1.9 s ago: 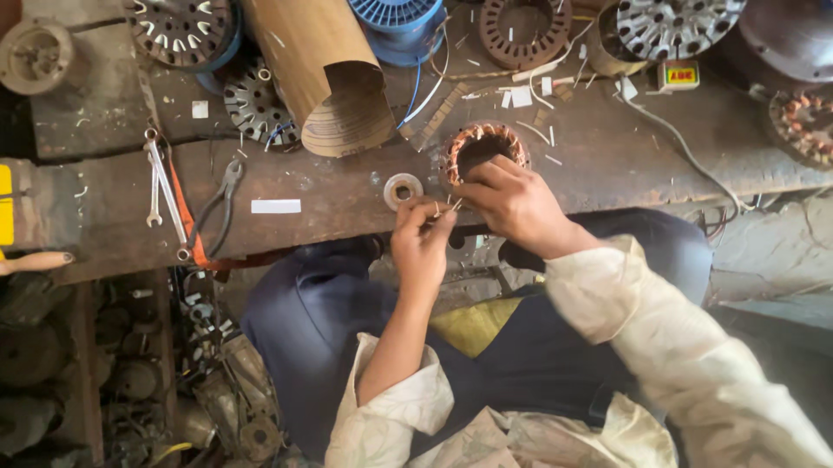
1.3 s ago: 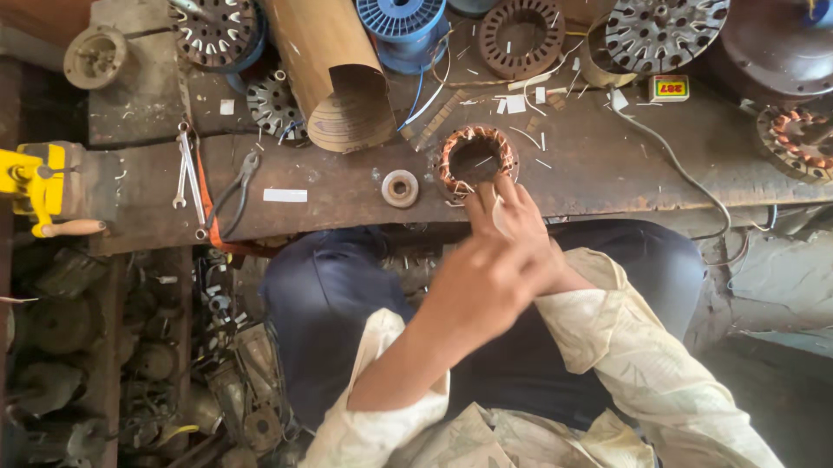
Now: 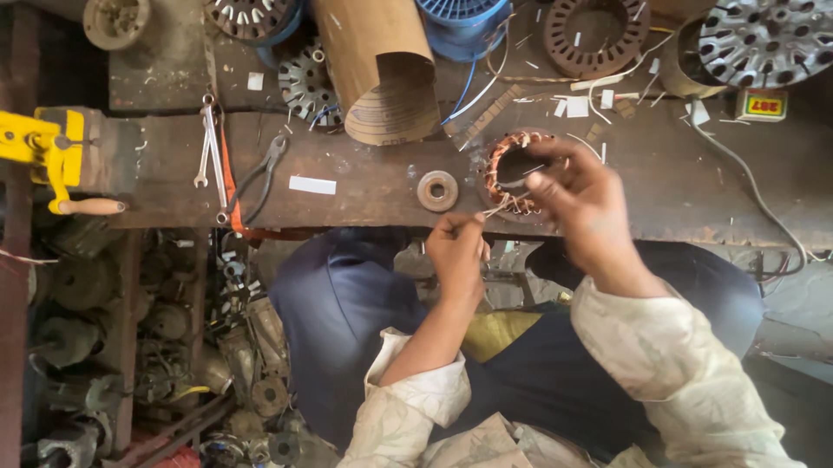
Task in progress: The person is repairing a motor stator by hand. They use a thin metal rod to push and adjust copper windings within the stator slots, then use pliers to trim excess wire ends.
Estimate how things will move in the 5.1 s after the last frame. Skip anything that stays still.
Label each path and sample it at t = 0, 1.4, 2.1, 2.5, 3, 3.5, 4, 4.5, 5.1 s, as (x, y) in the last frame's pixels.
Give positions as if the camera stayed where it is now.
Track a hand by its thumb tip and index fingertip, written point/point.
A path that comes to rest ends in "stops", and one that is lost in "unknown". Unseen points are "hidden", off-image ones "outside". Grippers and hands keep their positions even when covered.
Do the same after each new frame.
dark-handled pliers: (263, 174) (263, 174) (263, 174) (263, 174) (263, 174) (263, 174) (295, 137) (347, 150) (520, 234)
piece of white string: (496, 209) (499, 213) (516, 211) (511, 207) (510, 226) (489, 199) (504, 185) (495, 189) (502, 196)
left hand: (481, 215)/(477, 225) (488, 218)/(485, 212) (513, 202)/(506, 198) (497, 205)/(492, 198) (489, 194)/(483, 191) (516, 205)/(482, 182) (537, 221)/(515, 197) (517, 217)/(509, 208) (493, 200)/(493, 199)
right hand: (535, 175)/(536, 154) (511, 221)/(502, 207) (530, 225)/(532, 219) (523, 203)/(524, 194) (523, 261)/(526, 251) (345, 245)/(326, 223) (301, 182)/(305, 166) (379, 182)/(388, 164) (532, 254)/(517, 262)

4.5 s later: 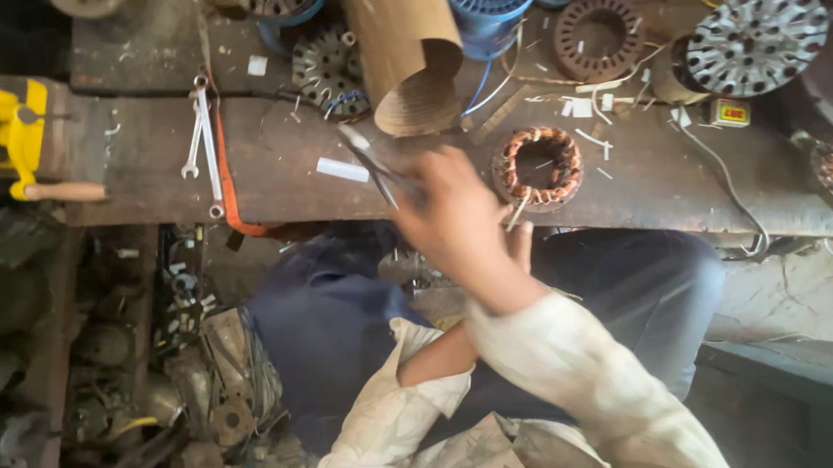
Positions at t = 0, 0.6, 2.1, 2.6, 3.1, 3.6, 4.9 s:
copper-wound motor stator: (539, 168) (539, 168) (539, 168) (539, 168) (539, 168) (539, 168) (563, 173)
dark-handled pliers: (377, 169) (540, 259) (529, 249) (573, 269) (616, 243) (666, 147) (727, 106)
piece of white string: (517, 213) (524, 221) (522, 224) (545, 154) (474, 142) (460, 121) (460, 121)
left hand: (534, 241)/(525, 232) (511, 224)/(509, 223) (511, 230)/(504, 223) (516, 146)/(509, 143) (470, 135)/(462, 131) (544, 150)/(532, 124) (575, 181)/(533, 128)
right hand: (411, 203)/(422, 185) (544, 277)/(527, 285) (487, 261)/(475, 271) (530, 284)/(528, 258) (573, 271)/(550, 263) (613, 186)/(650, 157) (591, 178)/(616, 151)

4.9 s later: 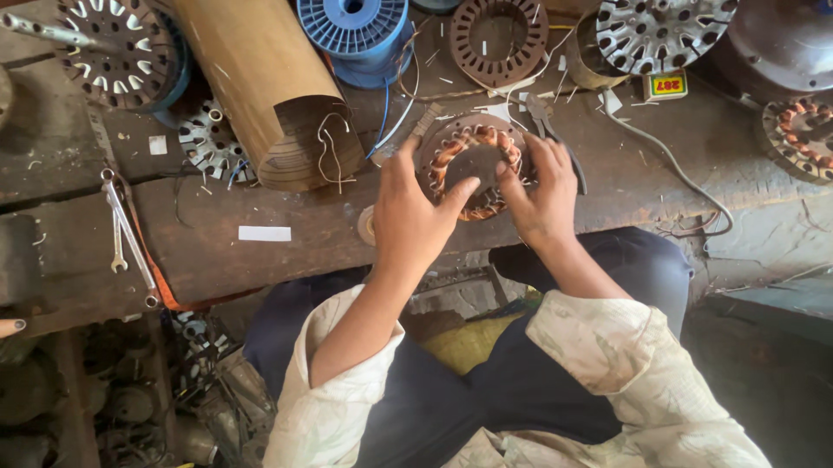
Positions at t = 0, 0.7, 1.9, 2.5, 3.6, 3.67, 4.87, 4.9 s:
copper-wound motor stator: (474, 166) (486, 165) (478, 180) (488, 188) (478, 172) (477, 180) (492, 183) (487, 182)
left hand: (473, 183)/(414, 135) (458, 172)/(459, 116) (459, 186)/(463, 123) (488, 171)/(487, 131) (463, 178)/(434, 124) (464, 177)/(433, 119) (490, 223)/(459, 163) (490, 220)/(459, 162)
right hand: (501, 168)/(522, 132) (497, 171)/(531, 114) (483, 180)/(508, 127) (467, 180)/(503, 142) (494, 159)/(517, 128) (492, 163)/(514, 131) (531, 165)/(522, 134) (530, 165)/(521, 134)

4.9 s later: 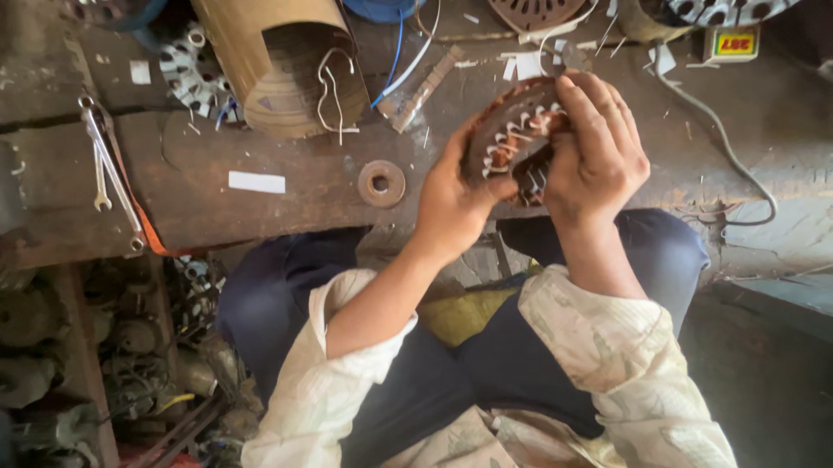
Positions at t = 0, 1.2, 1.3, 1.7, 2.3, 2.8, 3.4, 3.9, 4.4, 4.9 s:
copper-wound motor stator: (518, 140) (522, 132) (522, 130) (537, 125) (486, 141) (436, 110) (487, 106) (547, 112) (537, 135) (469, 171)
left hand: (517, 184)/(488, 115) (500, 149)/(477, 93) (493, 146)/(476, 90) (503, 163)/(486, 79) (478, 145)/(441, 60) (415, 127)/(341, 49) (472, 151)/(401, 54) (456, 185)/(449, 185) (333, 55)/outside (345, 87)/(309, 48)
right hand: (572, 124)/(568, 84) (555, 122)/(568, 89) (554, 120)/(567, 89) (560, 121)/(571, 98) (507, 145)/(526, 107) (539, 124)/(532, 70) (504, 143)/(488, 119) (547, 125)/(520, 102) (542, 131)/(542, 92) (496, 165)/(553, 80)

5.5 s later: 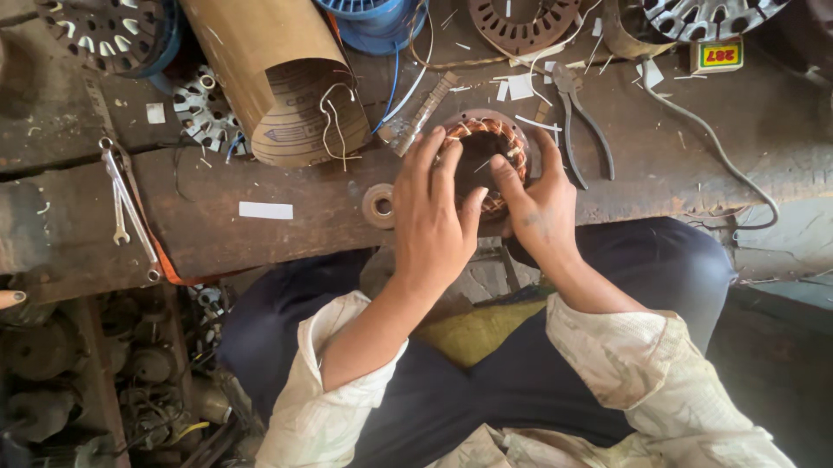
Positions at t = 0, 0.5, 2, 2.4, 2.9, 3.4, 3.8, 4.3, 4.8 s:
copper-wound motor stator: (479, 164) (468, 165) (488, 247) (502, 246) (504, 222) (501, 224) (478, 304) (492, 269) (503, 249)
left hand: (483, 189)/(455, 141) (477, 185)/(460, 193) (392, 188)/(456, 232) (452, 251)/(474, 256) (420, 172)/(470, 217) (513, 223)/(507, 234) (373, 250)/(432, 277) (423, 245)/(438, 270) (417, 185)/(446, 232)
right hand: (494, 160)/(534, 127) (500, 179)/(504, 156) (604, 224)/(535, 227) (641, 211)/(551, 243) (645, 154)/(567, 219) (568, 215)/(523, 230) (578, 292)/(529, 289) (618, 224)/(544, 269) (643, 176)/(581, 235)

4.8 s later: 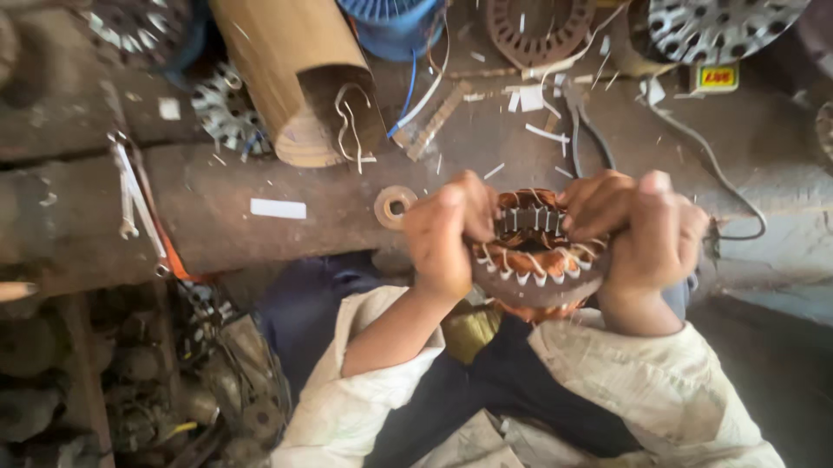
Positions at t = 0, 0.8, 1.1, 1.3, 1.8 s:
copper-wound motor stator: (536, 254) (546, 291) (548, 270) (548, 269) (554, 255)
left hand: (455, 190)/(479, 236) (451, 222)/(490, 271) (489, 290)/(494, 287) (475, 256)/(487, 287) (491, 200)/(514, 231)
right hand: (674, 185)/(609, 241) (708, 275)/(592, 279) (679, 266)/(589, 281) (674, 261)/(595, 288) (667, 241)/(592, 253)

